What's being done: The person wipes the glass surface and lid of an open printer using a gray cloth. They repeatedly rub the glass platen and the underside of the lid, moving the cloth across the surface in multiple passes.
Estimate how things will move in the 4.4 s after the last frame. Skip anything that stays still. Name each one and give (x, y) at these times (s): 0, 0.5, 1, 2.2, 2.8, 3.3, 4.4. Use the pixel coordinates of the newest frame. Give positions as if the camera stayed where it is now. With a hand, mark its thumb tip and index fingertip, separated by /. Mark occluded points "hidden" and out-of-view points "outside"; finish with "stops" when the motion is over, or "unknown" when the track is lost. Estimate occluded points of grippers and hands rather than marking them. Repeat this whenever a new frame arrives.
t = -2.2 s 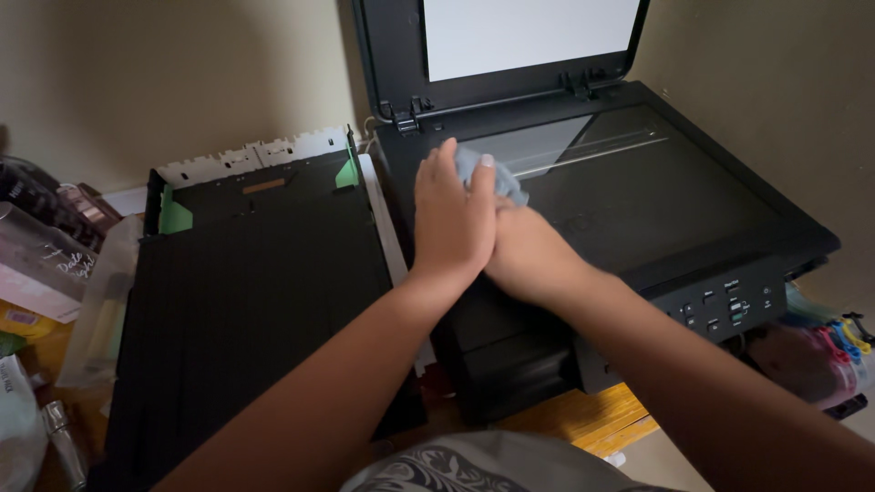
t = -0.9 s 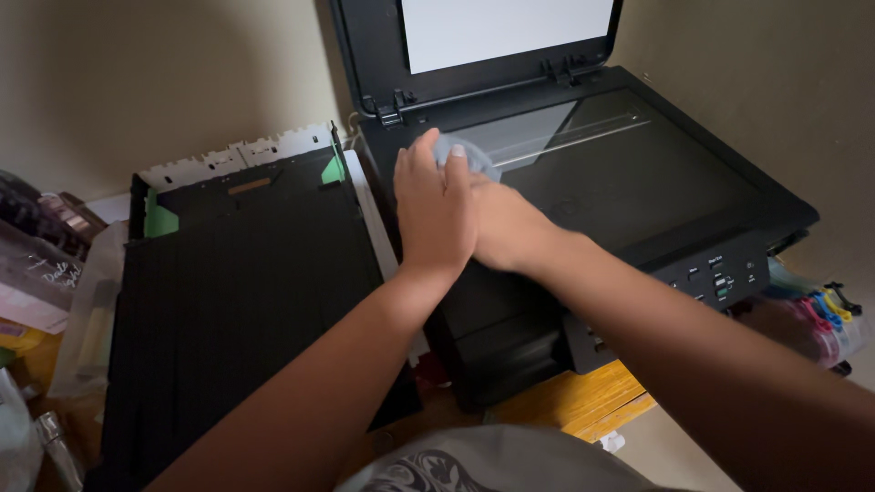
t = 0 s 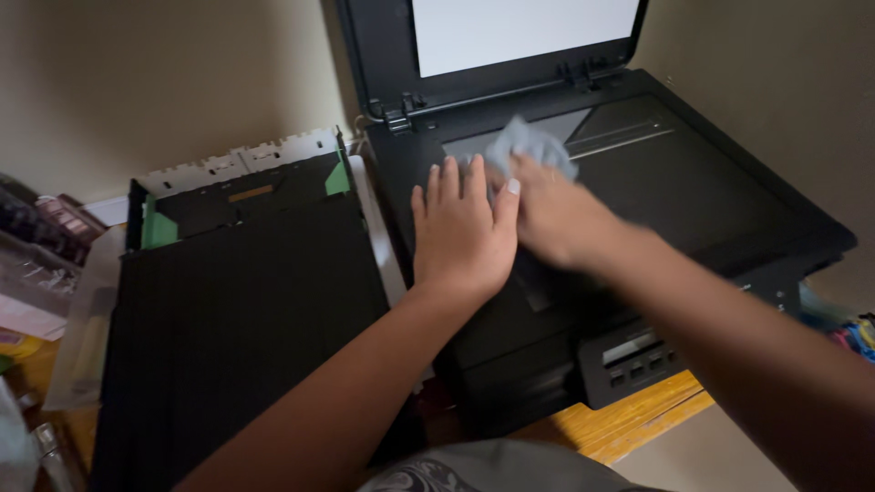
gray cloth: (528, 149) (546, 149) (612, 142) (521, 205) (516, 264) (461, 140) (576, 86)
left hand: (512, 187)/(471, 156) (519, 206)/(478, 168) (533, 207)/(473, 171) (492, 172)/(436, 145) (468, 159)/(427, 141) (459, 152)/(418, 133) (499, 174)/(451, 145)
right hand: (508, 207)/(493, 167) (525, 194)/(513, 153) (581, 164)/(583, 131) (499, 271)/(480, 241) (517, 344)/(486, 306) (440, 214)/(422, 183) (542, 114)/(551, 103)

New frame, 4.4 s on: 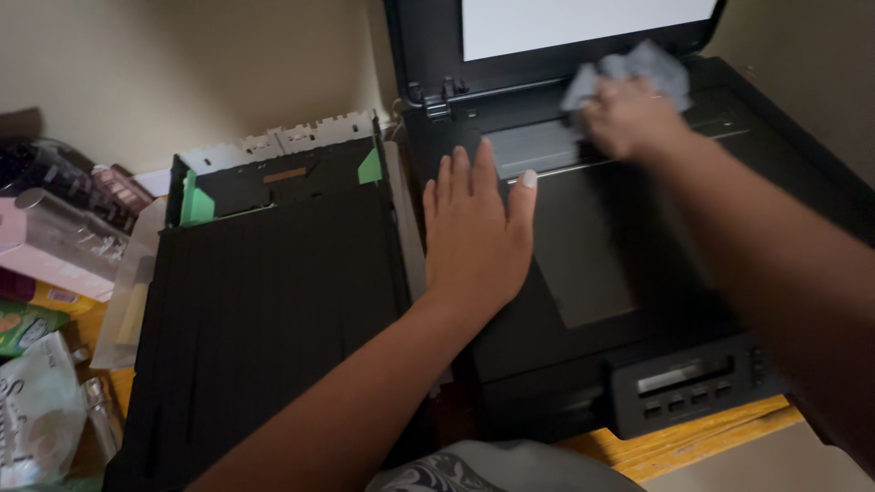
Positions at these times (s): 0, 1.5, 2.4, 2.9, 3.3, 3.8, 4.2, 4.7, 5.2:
gray cloth: (632, 74) (682, 68) hidden hidden outside outside outside outside outside
left hand: (527, 180)/(478, 143) (536, 188)/(491, 156) (502, 136)/(456, 77) (498, 142)/(463, 90) (503, 151)/(466, 95) (504, 161)/(450, 107) (502, 163)/(440, 117) (503, 164)/(445, 118) (504, 162)/(451, 113)
right hand: (588, 105)/(601, 92) (690, 72)/(696, 61) outside outside outside (410, 42)/outside (402, 39)/outside outside outside

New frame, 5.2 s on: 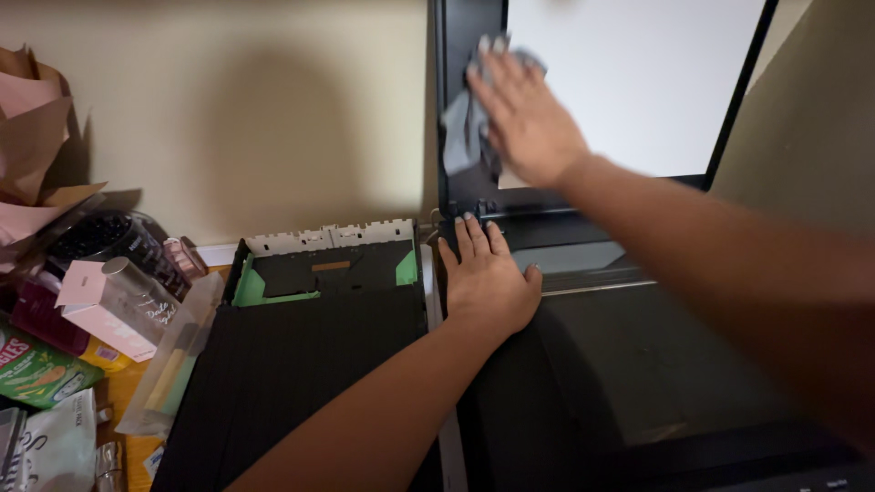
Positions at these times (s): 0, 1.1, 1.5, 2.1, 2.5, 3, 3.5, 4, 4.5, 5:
gray cloth: (479, 107) (663, 142) (591, 162) (554, 134) (629, 30) (484, 7) (523, 22) (651, 29) (740, 32) (684, 184)
right hand: (488, 131)/(478, 75) (637, 154)/(677, 131) (560, 175)/(617, 164) (507, 155)/(554, 123) (573, 65)/(613, 17) (463, 75)/(473, 12) (542, 53)/(524, 3) (653, 49)/outside (724, 64)/(748, 46) (674, 184)/(700, 185)

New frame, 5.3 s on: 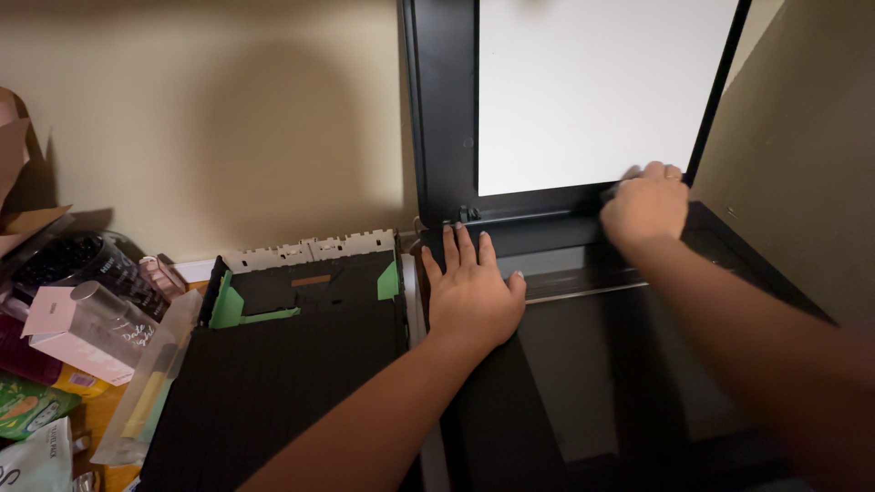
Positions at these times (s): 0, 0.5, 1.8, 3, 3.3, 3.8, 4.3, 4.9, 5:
gray cloth: (633, 178) (516, 224) (560, 201) (573, 219) (697, 195) (562, 247) (703, 210) (518, 270) (536, 327)
left hand: (513, 275)/(476, 235) (514, 275)/(478, 232) (517, 273)/(476, 231) (522, 288)/(499, 248) (523, 287)/(499, 248) (523, 290)/(504, 250) (521, 289)/(504, 253) (535, 273)/(503, 244) (533, 273)/(507, 249)
right hand: (622, 201)/(640, 194) (513, 240)/(518, 224) (544, 211)/(556, 204) (579, 252)/(579, 225) (683, 215)/(690, 203) (582, 284)/(576, 253) (689, 237)/(692, 229) (530, 335)/(508, 298) (550, 379)/(521, 335)

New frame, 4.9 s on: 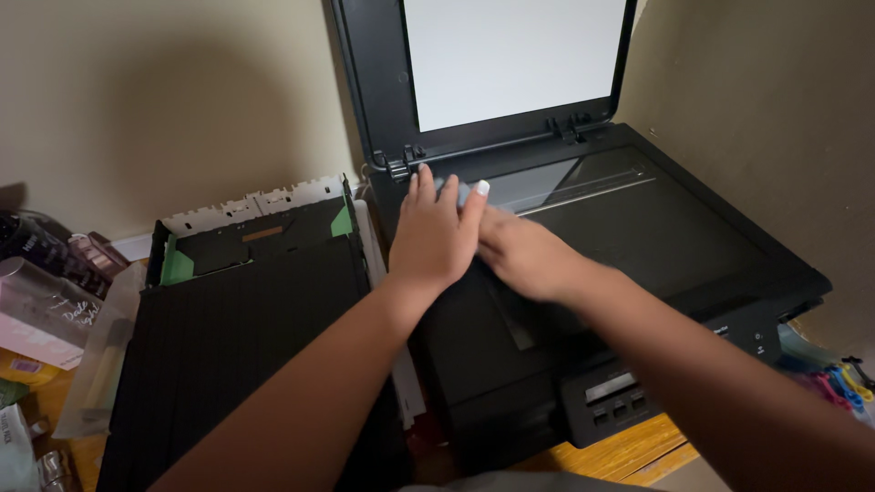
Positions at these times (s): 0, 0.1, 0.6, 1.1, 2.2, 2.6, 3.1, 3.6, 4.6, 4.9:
gray cloth: (463, 195) (484, 242) (485, 240) (570, 144) (525, 260) (681, 234) (545, 276) (672, 203) (570, 177) (470, 207)
left hand: (478, 194)/(448, 177) (476, 194)/(453, 181) (479, 202)/(460, 188) (484, 211)/(460, 185) (493, 221)/(476, 197) (523, 264)/(489, 219) (516, 261)/(484, 219) (525, 270)/(487, 218) (517, 257)/(477, 213) (525, 250)/(476, 210)
right hand: (480, 252)/(457, 224) (500, 285)/(471, 252) (487, 284)/(478, 241) (573, 169)/(574, 150) (535, 309)/(537, 272) (685, 271)/(686, 247) (542, 340)/(539, 298) (657, 233)/(674, 215) (563, 210)/(565, 184) (496, 261)/(479, 224)

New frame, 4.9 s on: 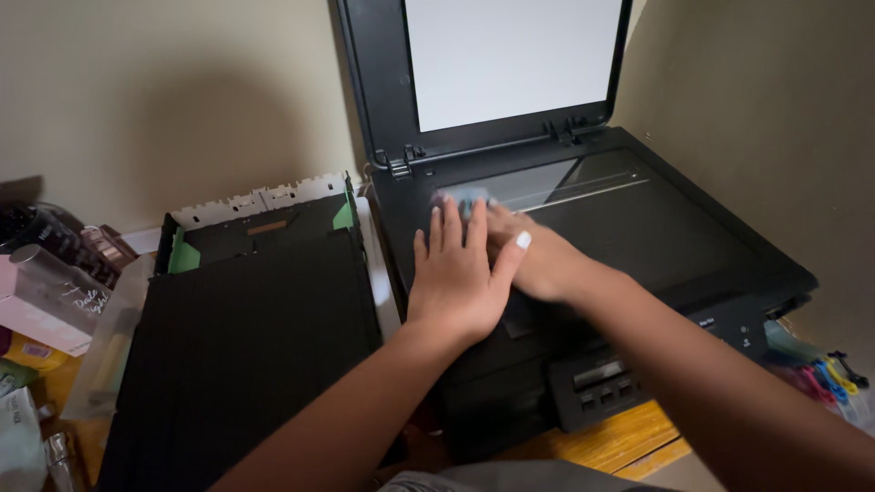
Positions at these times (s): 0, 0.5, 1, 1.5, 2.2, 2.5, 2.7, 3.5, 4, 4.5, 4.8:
gray cloth: (465, 200) (500, 208) (515, 290) (547, 278) (592, 236) (562, 204) (563, 253) (634, 226) (495, 192) (521, 287) (565, 255)
left hand: (516, 238)/(470, 201) (509, 228)/(462, 194) (514, 232)/(469, 197) (516, 248)/(476, 207) (522, 253)/(491, 218) (524, 253)/(491, 220) (523, 253)/(489, 218) (523, 258)/(486, 220) (522, 249)/(483, 208) (504, 225)/(469, 196) (510, 231)/(477, 201)
right hand: (490, 252)/(473, 216) (499, 244)/(493, 207) (530, 339)/(506, 302) (568, 326)/(548, 283) (602, 279)/(593, 240) (564, 248)/(563, 212) (585, 303)/(574, 259) (634, 269)/(633, 234) (503, 234)/(500, 194) (538, 294)/(522, 280) (592, 217)/(584, 214)

